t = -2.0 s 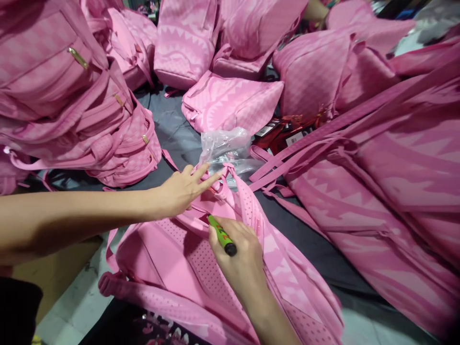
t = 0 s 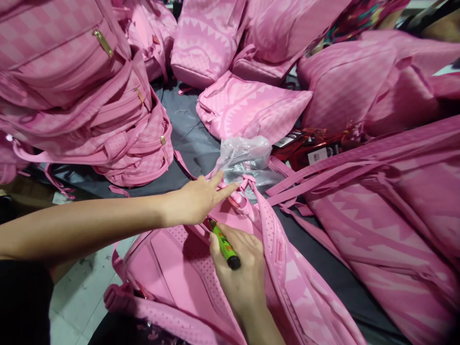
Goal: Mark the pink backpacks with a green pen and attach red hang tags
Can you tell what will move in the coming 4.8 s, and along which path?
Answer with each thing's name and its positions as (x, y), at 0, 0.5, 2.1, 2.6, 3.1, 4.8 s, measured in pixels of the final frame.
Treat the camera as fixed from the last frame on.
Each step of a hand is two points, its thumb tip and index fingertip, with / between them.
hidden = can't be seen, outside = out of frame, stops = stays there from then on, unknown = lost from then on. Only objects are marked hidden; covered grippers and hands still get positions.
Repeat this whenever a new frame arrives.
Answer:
pink backpack with mesh back padding: (216, 278) (212, 281) (225, 225) (221, 229) (220, 223) (221, 268)
left hand: (199, 204)/(237, 183) (199, 205)/(236, 183) (192, 206)/(235, 180) (194, 205)/(237, 179) (197, 207)/(236, 180) (222, 211)/(241, 216)
right hand: (213, 232)/(212, 224) (209, 231)/(207, 221) (242, 177)/(236, 172) (237, 176)/(229, 165) unknown

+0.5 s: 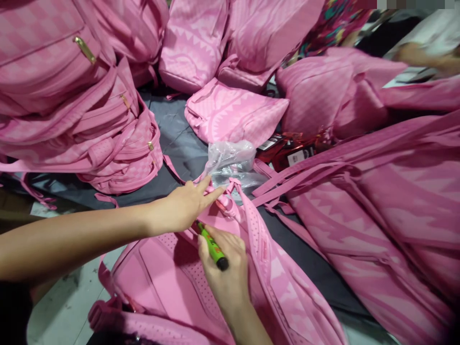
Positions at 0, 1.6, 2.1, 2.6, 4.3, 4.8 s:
green pen: (211, 245) hidden hidden hidden hidden (277, 222)
pink backpack with mesh back padding: (205, 283) (216, 226) (212, 230) (211, 225) (212, 270) (213, 290)
black and red hang tag: hidden hidden hidden hidden (229, 214) (234, 227)
left hand: (189, 208)/(224, 186) (183, 209)/(223, 183) (185, 208)/(225, 182) (188, 210)/(224, 182) (211, 214)/(228, 219) (213, 228)/(238, 232)
right hand: (199, 234)/(198, 224) (231, 178)/(225, 173) (226, 177)/(218, 168) unknown

